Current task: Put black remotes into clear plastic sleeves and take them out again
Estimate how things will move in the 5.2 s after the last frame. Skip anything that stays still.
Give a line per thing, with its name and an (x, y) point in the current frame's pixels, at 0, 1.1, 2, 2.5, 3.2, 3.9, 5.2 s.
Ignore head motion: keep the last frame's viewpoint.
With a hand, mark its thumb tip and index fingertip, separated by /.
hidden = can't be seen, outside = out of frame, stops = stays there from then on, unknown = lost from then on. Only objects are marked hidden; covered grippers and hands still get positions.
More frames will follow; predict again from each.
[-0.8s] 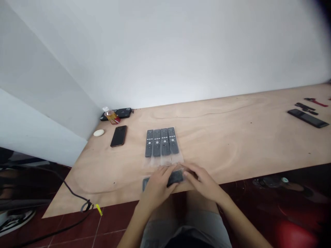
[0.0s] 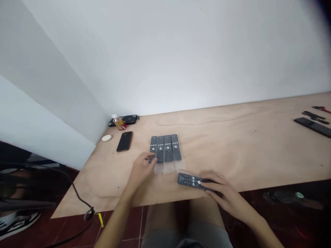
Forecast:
black remote control: (195, 183) (196, 153) (191, 149) stops
black remote control: (153, 147) (153, 147) (153, 149) (145, 181) (162, 185) (165, 182) (173, 192)
clear plastic sleeve: (198, 183) (197, 156) (192, 152) stops
clear plastic sleeve: (153, 151) (153, 151) (152, 154) (149, 183) (169, 183) (171, 181) (136, 173)
left hand: (154, 158)/(153, 155) (134, 144)/(131, 141) (152, 153)/(149, 146) (151, 188)/(151, 188) (166, 189)/(169, 176) (169, 187)/(172, 174) (136, 177)/(141, 171)
right hand: (206, 191)/(197, 184) (198, 164)/(195, 153) (193, 160)/(191, 152) (171, 193)/(169, 192) (191, 176)/(185, 177) (180, 183)/(179, 184) (188, 199)/(175, 194)

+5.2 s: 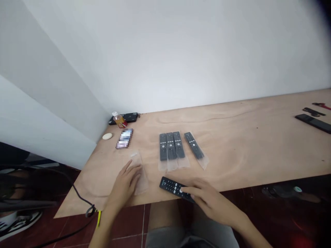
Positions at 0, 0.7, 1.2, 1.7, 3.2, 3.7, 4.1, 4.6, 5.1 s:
black remote control: (178, 190) (151, 151) stops
black remote control: (163, 147) (163, 147) (165, 160) (179, 186) (167, 180) (195, 181) (189, 190) (163, 157) (163, 150)
clear plastic sleeve: (139, 172) (135, 154) (141, 152) stops
clear plastic sleeve: (163, 152) (163, 152) (165, 163) (183, 186) (170, 178) (162, 182) (141, 190) (142, 190) (156, 190)
left hand: (139, 175)/(144, 170) (143, 166)/(146, 159) (143, 162)/(146, 154) (174, 197)/(177, 177) (164, 185)/(164, 174) (151, 185)/(154, 178) (134, 191)/(134, 183) (134, 191)/(133, 184) (145, 186)/(136, 189)
right hand: (194, 196)/(180, 191) (149, 159)/(153, 156) (162, 178)/(165, 168) (190, 194)/(180, 186) (176, 176)/(176, 176) (211, 179)/(206, 170) (198, 195)/(192, 188) (165, 164)/(165, 159) (173, 185)/(171, 188)

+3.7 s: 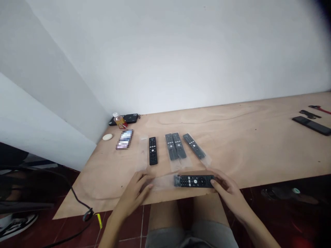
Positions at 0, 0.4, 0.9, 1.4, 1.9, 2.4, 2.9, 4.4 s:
black remote control: (195, 181) (189, 190) (164, 158) (163, 151) stops
black remote control: (171, 147) (171, 147) (171, 147) (171, 147) (171, 147) (173, 152) (188, 184) (169, 183)
clear plastic sleeve: (162, 182) (142, 190) (142, 190) (156, 190) (151, 164) (140, 152) stops
clear plastic sleeve: (172, 152) (172, 152) (172, 152) (172, 152) (172, 152) (174, 155) (193, 186) (172, 181)
left hand: (152, 185)/(155, 179) (134, 191)/(134, 183) (135, 191)/(133, 184) (145, 187)/(137, 189) (148, 167)/(141, 158) (139, 152)/(136, 146) (181, 191)/(183, 174) (165, 186)/(167, 176)
right hand: (210, 179)/(206, 171) (198, 195)/(192, 188) (165, 164)/(166, 160) (173, 185)/(172, 189) (168, 181)/(167, 182) (174, 172)/(174, 168) (206, 193)/(198, 187) (181, 181)/(179, 177)

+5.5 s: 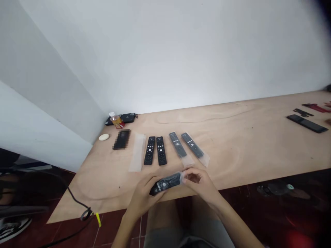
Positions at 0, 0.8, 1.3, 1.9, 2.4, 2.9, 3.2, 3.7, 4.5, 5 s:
black remote control: (167, 183) (168, 188) (195, 174) (172, 149) (172, 147) (172, 147) (172, 147) (172, 147) (172, 146) (168, 148)
clear plastic sleeve: (170, 182) (171, 187) (160, 185) (164, 184) (167, 186) (168, 182) (165, 171) (157, 169) (136, 153) (137, 149)
left hand: (164, 189)/(164, 179) (164, 193)/(165, 184) (152, 195)/(153, 185) (156, 189)/(157, 181) (155, 185)/(156, 182) (154, 184)/(151, 186) (153, 181)/(149, 170) (156, 170)/(150, 164) (137, 145)/(134, 142) (142, 153)/(138, 147)
right hand: (182, 179)/(183, 178) (183, 183)/(185, 183) (211, 169)/(207, 164) (178, 155)/(177, 155) (181, 180)/(183, 185) (189, 175)/(190, 183) (188, 171)/(187, 182) (175, 181)/(173, 188) (178, 159)/(174, 152) (176, 159)/(172, 151)

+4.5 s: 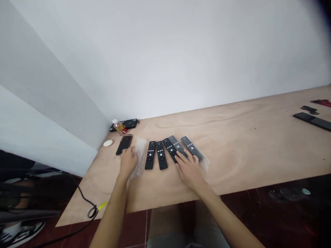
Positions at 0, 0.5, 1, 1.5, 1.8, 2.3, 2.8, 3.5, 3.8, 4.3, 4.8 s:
black remote control: (177, 145) (177, 147) (182, 156) (178, 184) (169, 185) (168, 182) (167, 181) (169, 182) (191, 176) (185, 157) (175, 152)
clear plastic sleeve: (180, 149) (179, 150) (183, 159) (180, 183) (174, 183) (172, 179) (171, 179) (170, 181) (171, 181) (173, 184) (171, 185)
left hand: (138, 151)/(135, 147) (142, 158)/(139, 152) (163, 171)/(162, 162) (176, 199)/(177, 178) (167, 192)/(168, 180) (166, 188)/(166, 178) (164, 187)/(165, 174) (165, 189)/(166, 176) (165, 189)/(166, 179) (161, 189)/(163, 181) (163, 187)/(164, 181)
right hand: (178, 164)/(174, 157) (176, 163)/(172, 156) (190, 172)/(185, 170) (195, 191)/(187, 193) (196, 178)/(190, 174) (191, 174)/(192, 172) (188, 176)/(184, 176) (179, 179)/(180, 179) (207, 171)/(207, 167) (196, 161)/(199, 161) (181, 177)/(181, 178)

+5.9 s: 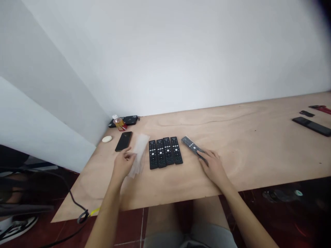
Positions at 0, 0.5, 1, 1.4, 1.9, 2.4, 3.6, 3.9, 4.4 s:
black remote control: (194, 149) (198, 177) (170, 180) (171, 180) (170, 179) (170, 179) (206, 171) (211, 156) (184, 147)
clear plastic sleeve: (198, 152) (202, 178) (177, 178) (176, 179) (174, 178) (172, 178) (178, 177) (176, 173) (175, 179)
left hand: (136, 153)/(132, 148) (163, 178)/(164, 163) (166, 186)/(166, 176) (165, 186)/(165, 176) (165, 184)/(164, 175) (165, 186)/(165, 177) (159, 180)/(157, 187) (158, 180)/(159, 184) (159, 181)/(160, 180)
right hand: (201, 157)/(197, 151) (212, 185)/(205, 181) (199, 174)/(196, 174) (192, 173)/(190, 179) (189, 173)/(188, 183) (186, 177)/(184, 173) (224, 168)/(222, 166) (224, 160)/(225, 159) (191, 162)/(189, 162)

